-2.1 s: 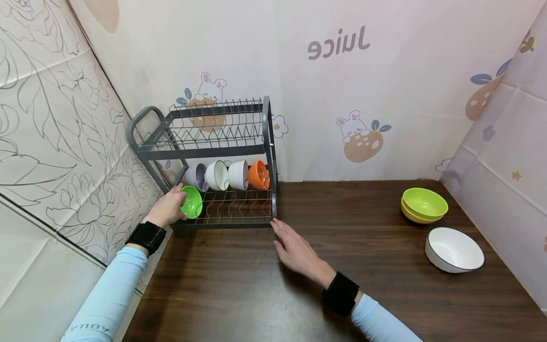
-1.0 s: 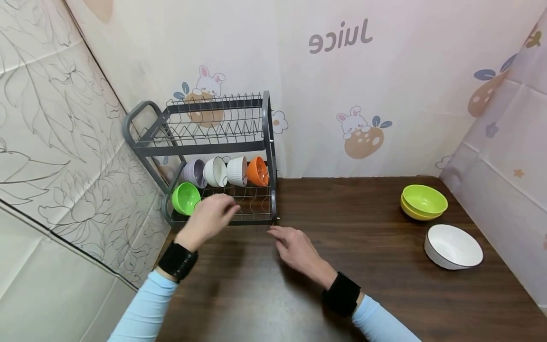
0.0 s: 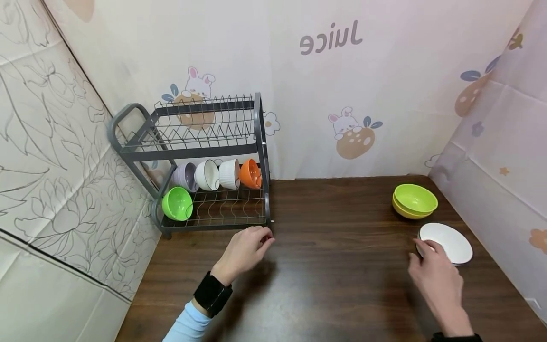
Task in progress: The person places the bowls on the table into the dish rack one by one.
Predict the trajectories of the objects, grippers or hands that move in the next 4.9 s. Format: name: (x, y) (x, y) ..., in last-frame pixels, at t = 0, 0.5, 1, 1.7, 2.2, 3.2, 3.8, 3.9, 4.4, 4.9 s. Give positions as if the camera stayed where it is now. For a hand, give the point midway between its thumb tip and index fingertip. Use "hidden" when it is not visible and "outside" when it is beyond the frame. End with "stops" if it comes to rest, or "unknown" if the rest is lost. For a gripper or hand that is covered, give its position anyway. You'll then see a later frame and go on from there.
white bowl with dark rim: (445, 243) (444, 244) (443, 243) (438, 242) (423, 231) (391, 217) (369, 211) (365, 211) (351, 209) (332, 209)
left hand: (281, 242) (280, 241) (278, 239) (279, 237) (281, 238) (288, 237) (290, 235) (291, 235) (292, 235) (298, 224)
right hand: (423, 249) (446, 261) (449, 262) (446, 256) (433, 247) (402, 235) (381, 230) (378, 230) (363, 228) (344, 229)

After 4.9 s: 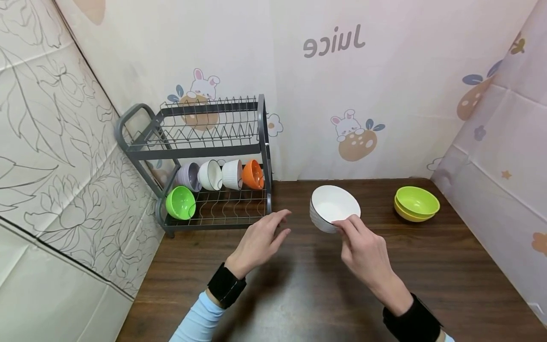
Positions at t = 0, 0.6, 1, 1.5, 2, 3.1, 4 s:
white bowl with dark rim: (334, 209) (319, 211) (310, 212) (303, 213) (300, 213) (243, 203) (205, 198)
left hand: (299, 224) (306, 219) (306, 219) (305, 217) (303, 221) (252, 215) (217, 206)
right hand: (346, 229) (330, 232) (320, 233) (314, 236) (312, 239) (292, 232) (280, 227)

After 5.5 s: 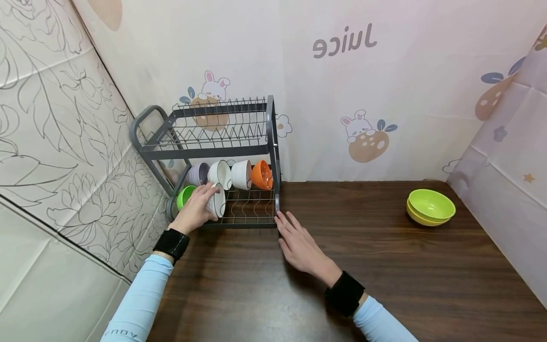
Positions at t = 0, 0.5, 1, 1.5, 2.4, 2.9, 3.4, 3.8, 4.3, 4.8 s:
left hand: (226, 206) (225, 206) (224, 206) (224, 205) (261, 210) (292, 241) (297, 243) stops
right hand: (285, 230) (285, 230) (286, 230) (285, 230) (285, 233) (290, 239) (347, 225) (428, 214) (436, 217) (438, 217)

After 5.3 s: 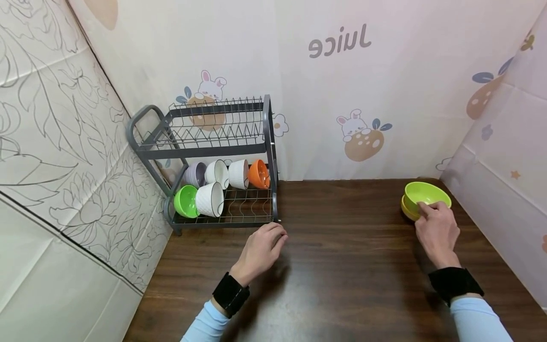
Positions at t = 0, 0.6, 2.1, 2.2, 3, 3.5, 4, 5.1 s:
lime green bowl: (427, 197) (403, 192) (343, 195) (340, 195) (320, 205) (308, 207) (295, 206) (250, 202)
left hand: (295, 239) (293, 236) (302, 220) (304, 219) (317, 214) (312, 216) (301, 216) (261, 212)
right hand: (433, 210) (409, 207) (353, 216) (350, 218) (331, 228) (320, 232) (313, 232) (319, 230)

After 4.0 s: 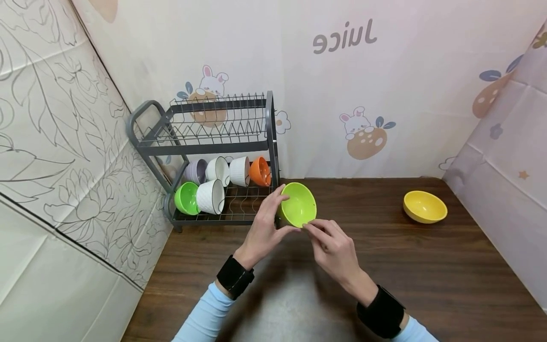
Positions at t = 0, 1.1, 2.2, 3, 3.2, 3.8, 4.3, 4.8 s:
lime green bowl: (297, 205) (252, 200) (234, 194) (239, 197) (239, 197) (238, 198) stops
left hand: (303, 216) (262, 210) (248, 203) (247, 204) (247, 204) (246, 203) (270, 207) (298, 232)
right hand: (315, 231) (321, 230) (323, 233) (323, 232) (323, 232) (322, 231) (354, 222) (420, 214)

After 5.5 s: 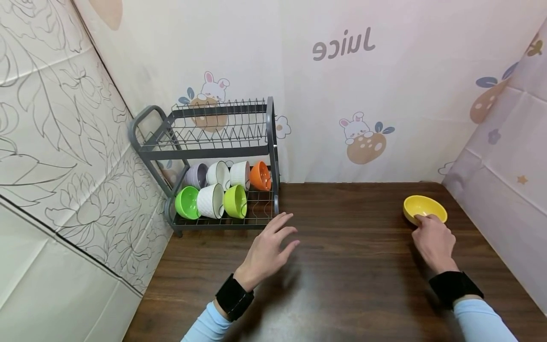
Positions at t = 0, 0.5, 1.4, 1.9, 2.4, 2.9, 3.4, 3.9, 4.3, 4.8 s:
yellow bowl: (425, 210) (425, 211) (419, 205) (409, 204) (399, 205) (386, 205) (371, 205) (352, 206) (336, 208) (324, 213)
right hand: (429, 224) (428, 225) (424, 221) (416, 221) (407, 223) (394, 224) (378, 226) (361, 228) (347, 232) (336, 236)

